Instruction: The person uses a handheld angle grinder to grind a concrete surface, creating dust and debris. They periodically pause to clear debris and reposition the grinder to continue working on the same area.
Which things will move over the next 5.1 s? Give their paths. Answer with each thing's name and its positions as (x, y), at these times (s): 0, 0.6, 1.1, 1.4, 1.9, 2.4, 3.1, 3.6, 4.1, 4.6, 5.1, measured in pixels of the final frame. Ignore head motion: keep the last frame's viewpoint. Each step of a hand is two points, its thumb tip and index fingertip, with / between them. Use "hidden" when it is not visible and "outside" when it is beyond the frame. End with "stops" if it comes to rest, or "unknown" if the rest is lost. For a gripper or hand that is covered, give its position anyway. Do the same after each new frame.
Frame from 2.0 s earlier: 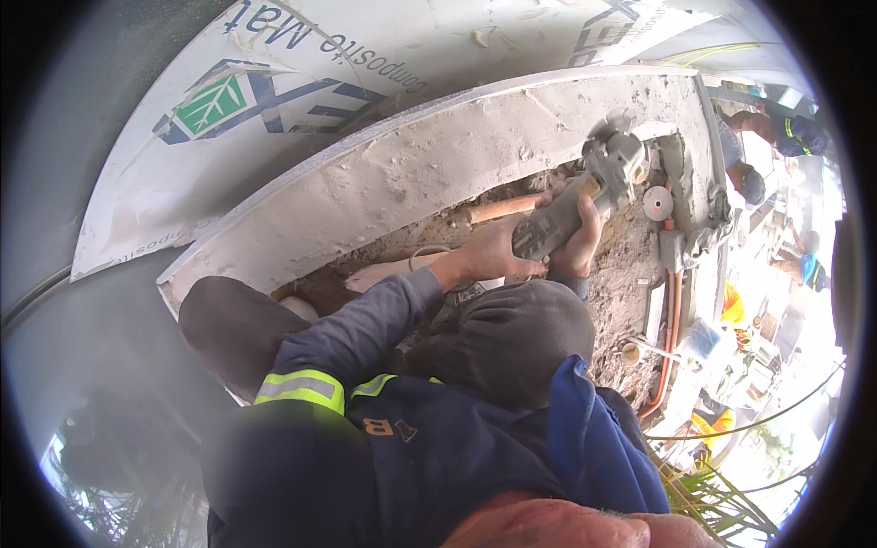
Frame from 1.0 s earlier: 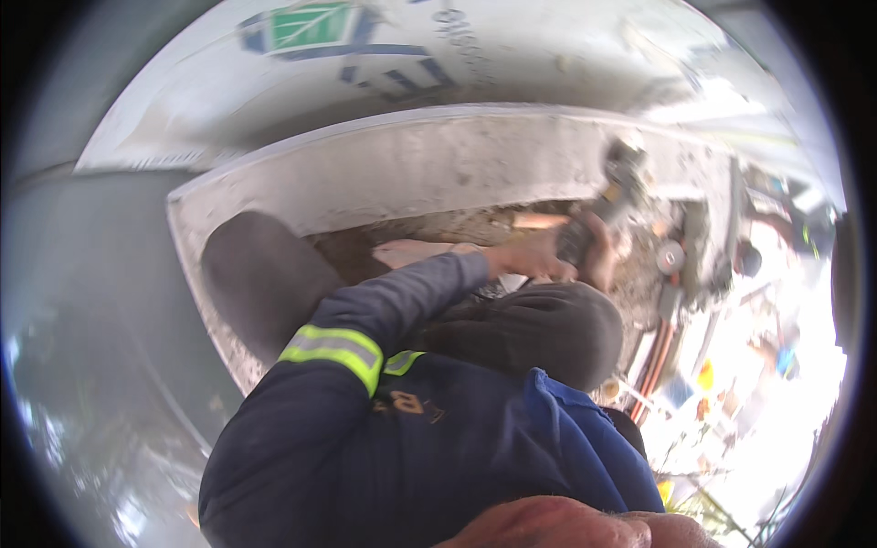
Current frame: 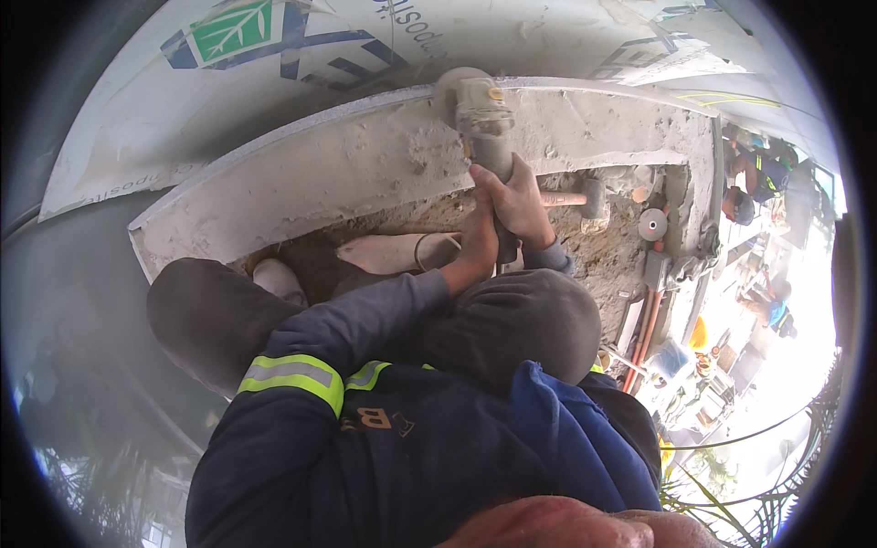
grey corded angle grinder: (491, 148) (496, 156) (482, 148) (542, 153) (528, 152) (524, 146) (475, 154) (553, 138) (468, 160) (463, 163) (477, 163)
left hand: (476, 188)/(506, 203) (480, 193)/(511, 197) (500, 187)/(514, 204) (515, 174)/(529, 202) (507, 176)/(533, 199) (501, 180)/(526, 201) (463, 190)/(496, 185) (532, 166)/(553, 196) (462, 194)/(500, 187) (458, 201)/(490, 191) (467, 198)/(496, 192)
right hand: (473, 168)/(485, 167) (490, 160)/(497, 169) (482, 156)/(489, 167) (543, 147)/(529, 166) (526, 151)/(524, 163) (516, 147)/(516, 162) (467, 161)/(482, 170) (547, 140)/(546, 156) (459, 169)/(473, 174) (460, 170)/(472, 179) (477, 167)/(483, 178)

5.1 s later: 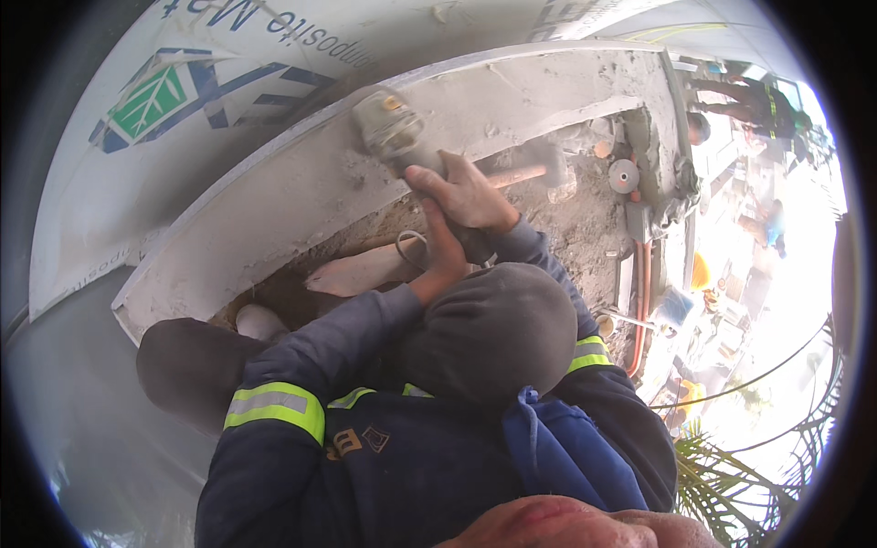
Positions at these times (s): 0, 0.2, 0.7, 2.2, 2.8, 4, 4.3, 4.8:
grey corded angle grinder: (418, 162) (431, 149) (409, 159) (407, 152) (389, 163) (406, 156) (401, 156) (384, 168)
left hand: (417, 200)/(449, 186) (429, 189)/(462, 183) (414, 200)/(439, 190) (415, 196)/(448, 178) (403, 204)/(440, 182) (409, 195)/(447, 182) (403, 199)/(439, 182) (396, 202)/(435, 182)
right hand: (411, 168)/(427, 176) (420, 158)/(438, 175) (408, 171)/(422, 174) (394, 166)/(417, 170) (375, 179)/(400, 180) (386, 170)/(413, 172) (375, 176)/(402, 176) (368, 182)/(397, 180)

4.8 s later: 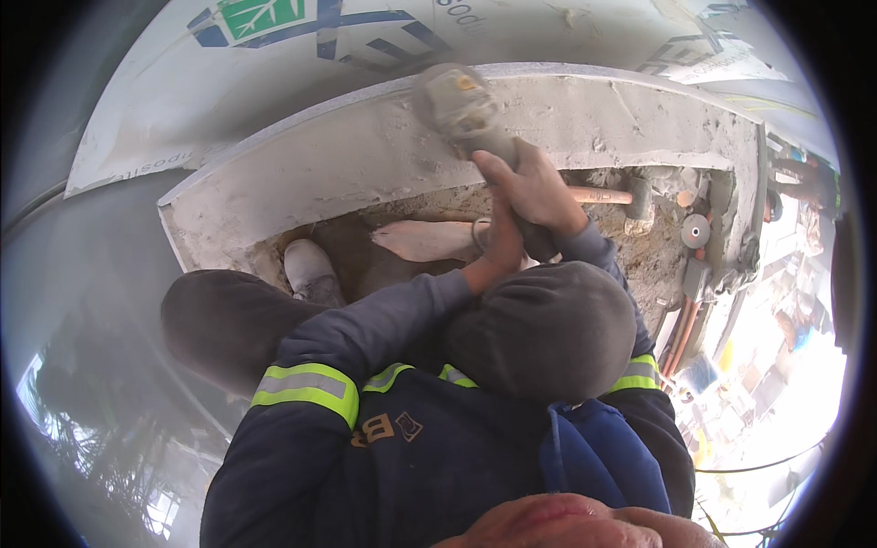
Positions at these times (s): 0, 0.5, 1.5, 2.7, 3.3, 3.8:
grey corded angle grinder: (488, 145) (529, 139) (501, 143) (520, 134) (494, 136) (651, 135)
left hand: (489, 183)/(528, 176) (518, 180)/(553, 189) (496, 180)/(533, 180) (527, 167)/(551, 180) (492, 173)/(521, 173) (644, 155)/(642, 181)
right hand: (476, 153)/(498, 161) (516, 145)/(527, 160) (491, 151)/(509, 161) (510, 149)/(517, 163) (495, 147)/(512, 157) (652, 125)/(636, 144)

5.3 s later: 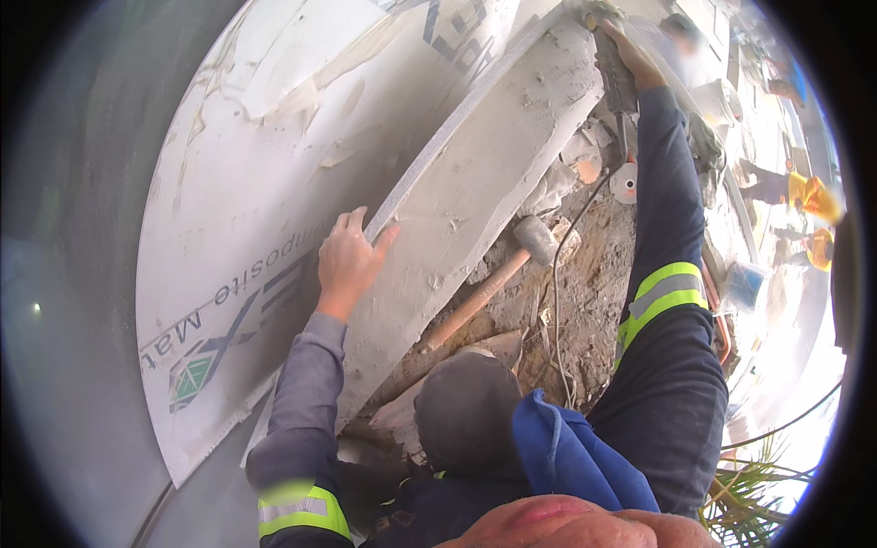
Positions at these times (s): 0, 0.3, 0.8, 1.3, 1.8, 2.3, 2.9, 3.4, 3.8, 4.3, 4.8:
grey corded angle grinder: (610, 48) (563, 96) (413, 287) (344, 381) (428, 290) (359, 363) (382, 320) (298, 414) (271, 442) (259, 459) (260, 460)
left hand: (397, 230)/(359, 210) (395, 219)/(351, 191) (334, 445)/(324, 426) (385, 427)/(389, 419) (385, 430)/(397, 421) (361, 447)/(359, 437) (373, 463)/(373, 453) (343, 454)/(365, 433) (287, 452)/(297, 422) (270, 469)/(272, 443) (273, 466)/(273, 439)
right hand: (605, 10)/(598, 33) (561, 85)/(559, 109) (408, 298)/(427, 296) (335, 396)/(359, 374) (412, 288)/(435, 290) (350, 373)/(374, 361) (384, 329)/(403, 327) (296, 424)/(314, 411) (271, 458)/(284, 443) (257, 473)/(265, 458) (259, 476)/(264, 460)

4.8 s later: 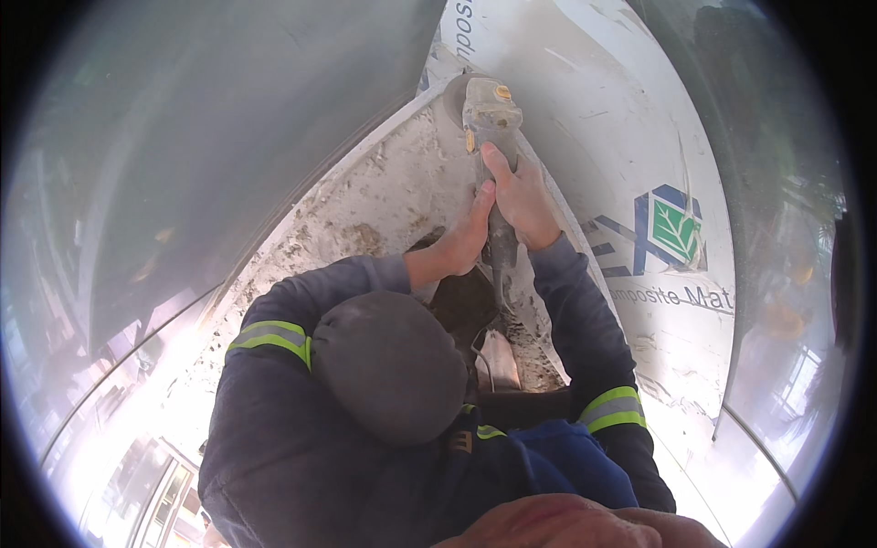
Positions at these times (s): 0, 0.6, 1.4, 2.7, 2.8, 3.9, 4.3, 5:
grey corded angle grinder: (495, 153) (488, 147) (477, 145) (488, 159) (499, 165) (555, 157) (566, 140) (591, 212)
left hand: (488, 183)/(507, 190) (479, 177)/(486, 178) (469, 177)/(488, 180) (474, 192)/(482, 191) (484, 203)/(488, 196) (434, 224)/(414, 187) (336, 304)/(300, 274) (389, 434)/(384, 423)
right hand: (488, 148)/(483, 151) (479, 145)/(477, 147) (472, 140)/(473, 143) (481, 159)/(472, 165) (490, 174)/(488, 177) (532, 168)/(549, 159) (551, 167)/(562, 145) (587, 238)/(582, 206)

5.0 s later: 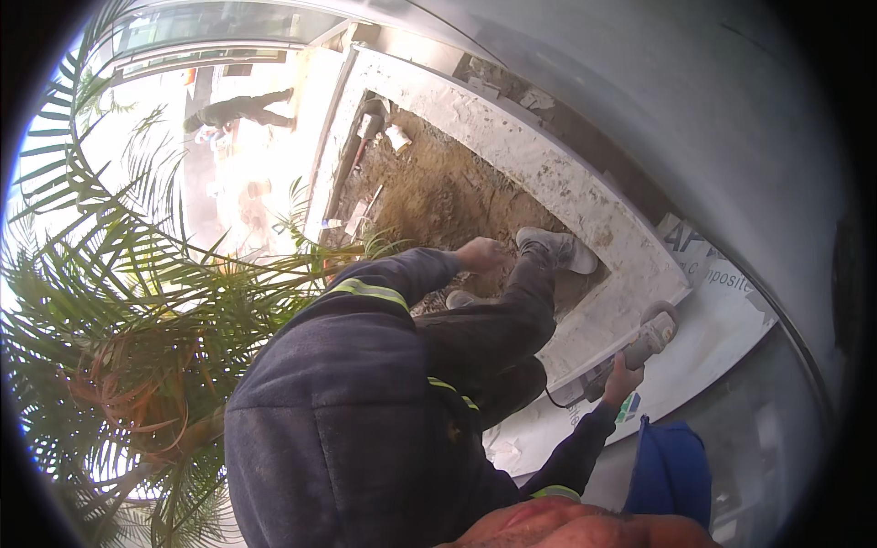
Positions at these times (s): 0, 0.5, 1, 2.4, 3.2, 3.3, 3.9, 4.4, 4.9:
grey corded angle grinder: (630, 356) (607, 366) (590, 296) (350, 71) (339, 79) (339, 69) (277, 55) (276, 44) (260, 54)
left hand: (502, 267)/(504, 260) (386, 286)/(386, 283) (382, 266)/(380, 263) (356, 282)/(357, 284) (371, 298)/(371, 296) (380, 297)/(380, 295) (377, 306)/(377, 308) (377, 296)/(378, 299) (372, 288)/(372, 289)
right hand: (620, 355)/(632, 352) (587, 371)/(604, 370) (572, 306)/(588, 304) (347, 88)/(353, 79) (339, 94)/(340, 77) (341, 85)/(341, 70) (281, 66)/(282, 56) (281, 58)/(280, 44) (240, 51)/(243, 45)

